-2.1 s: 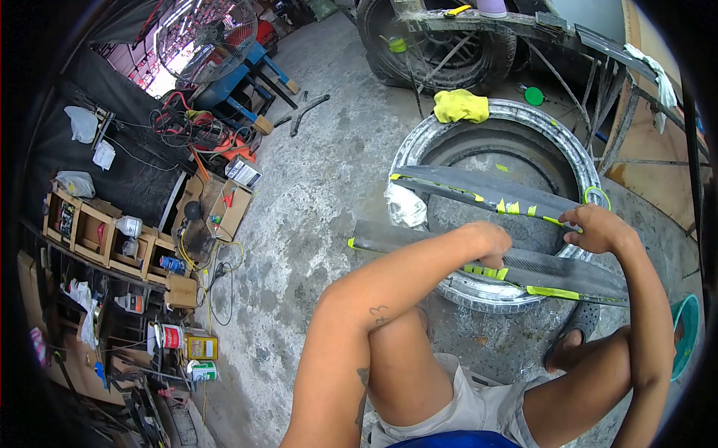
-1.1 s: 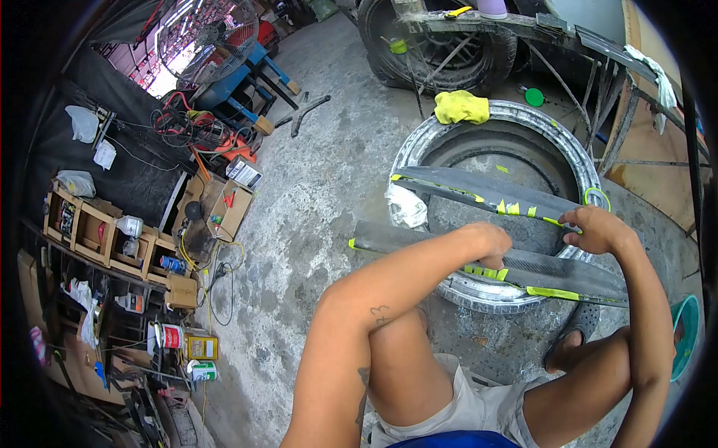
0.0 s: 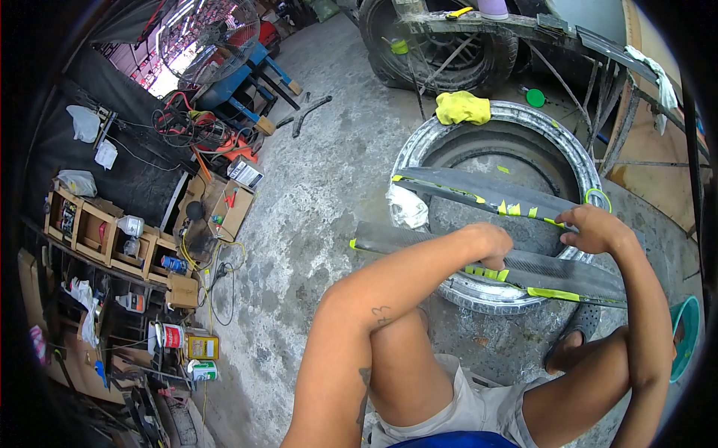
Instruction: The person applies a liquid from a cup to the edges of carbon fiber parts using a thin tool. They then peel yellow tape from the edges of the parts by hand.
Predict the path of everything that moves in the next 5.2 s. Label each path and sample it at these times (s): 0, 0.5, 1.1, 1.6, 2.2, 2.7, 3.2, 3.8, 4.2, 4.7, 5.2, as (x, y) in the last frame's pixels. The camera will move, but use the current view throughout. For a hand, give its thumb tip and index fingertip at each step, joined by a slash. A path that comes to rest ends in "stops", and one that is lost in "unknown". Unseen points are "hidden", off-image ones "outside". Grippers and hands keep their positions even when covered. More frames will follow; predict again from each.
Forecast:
left hand: (499, 267)/(495, 252) (499, 267)/(493, 252) (527, 256)/(561, 227) (523, 251)/(561, 225) (522, 254)/(561, 228) stops
right hand: (567, 238)/(561, 220) (562, 238)/(557, 219) (562, 239)/(558, 228) (562, 234)/(560, 228) (559, 241)/(563, 234) stops

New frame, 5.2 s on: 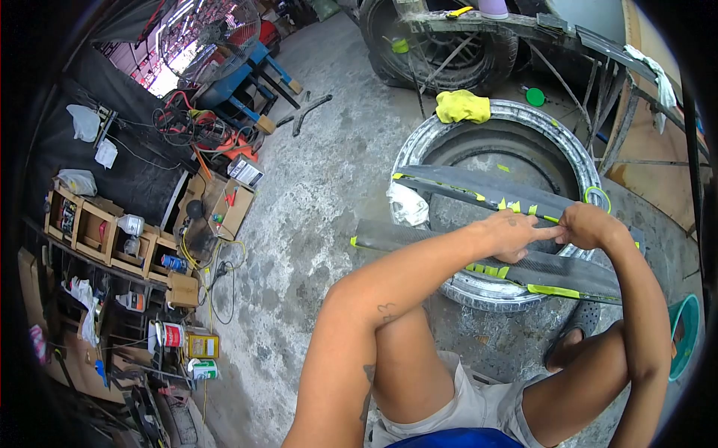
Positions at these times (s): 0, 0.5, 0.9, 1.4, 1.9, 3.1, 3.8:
left hand: (523, 251)/(560, 229) (522, 251)/(559, 230) (520, 280)/(543, 249) (448, 400)/(444, 381) (472, 398)/(465, 380) (484, 383)/(472, 367) (482, 377)/(467, 362)
right hand: (560, 240)/(567, 234) (558, 244)/(571, 235) (559, 246)/(565, 231) (591, 262)/(589, 239) (578, 256)/(576, 233) (544, 241)/(540, 219) (548, 241)/(544, 219)

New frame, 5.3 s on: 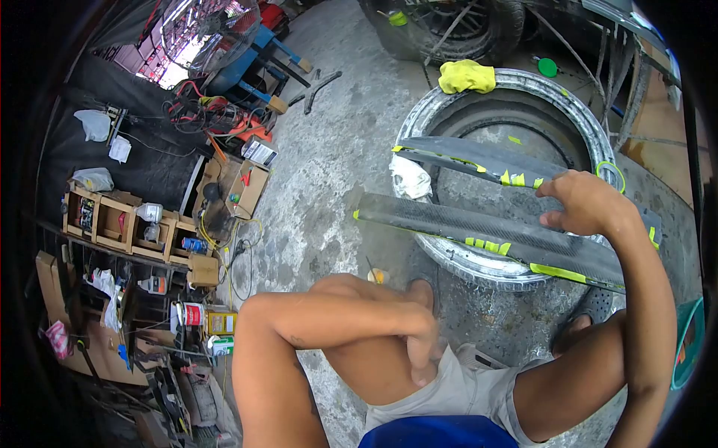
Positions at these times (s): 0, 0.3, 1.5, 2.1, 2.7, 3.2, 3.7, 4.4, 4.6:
right hand: (549, 218)/(546, 193) (550, 218)/(548, 194) (555, 223)/(553, 196) (557, 223)/(554, 197) (544, 223)/(543, 198) (553, 222)/(552, 197) (554, 221)/(552, 195) (564, 220)/(562, 196) (561, 220)/(561, 195)

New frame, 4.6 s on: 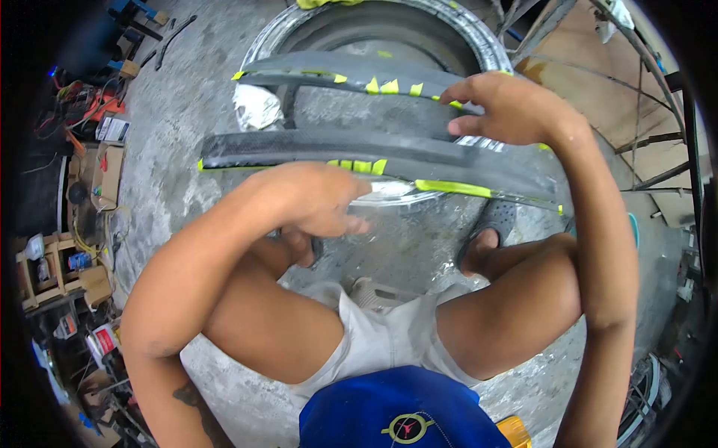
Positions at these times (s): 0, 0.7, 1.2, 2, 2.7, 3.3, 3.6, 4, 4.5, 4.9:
left hand: (359, 228)/(357, 191) (364, 236)/(361, 199) (365, 237)/(361, 199) (363, 233)/(359, 198) (402, 294)/(428, 255) (387, 432)/outside (403, 423)/(514, 431) (394, 424)/(511, 431) (391, 424)/(512, 429) (379, 419)/(505, 425)
right hand: (456, 125)/(452, 97) (453, 130)/(446, 101) (454, 129)/(447, 99) (452, 131)/(446, 101) (454, 131)/(451, 104) (461, 134)/(458, 112) stops

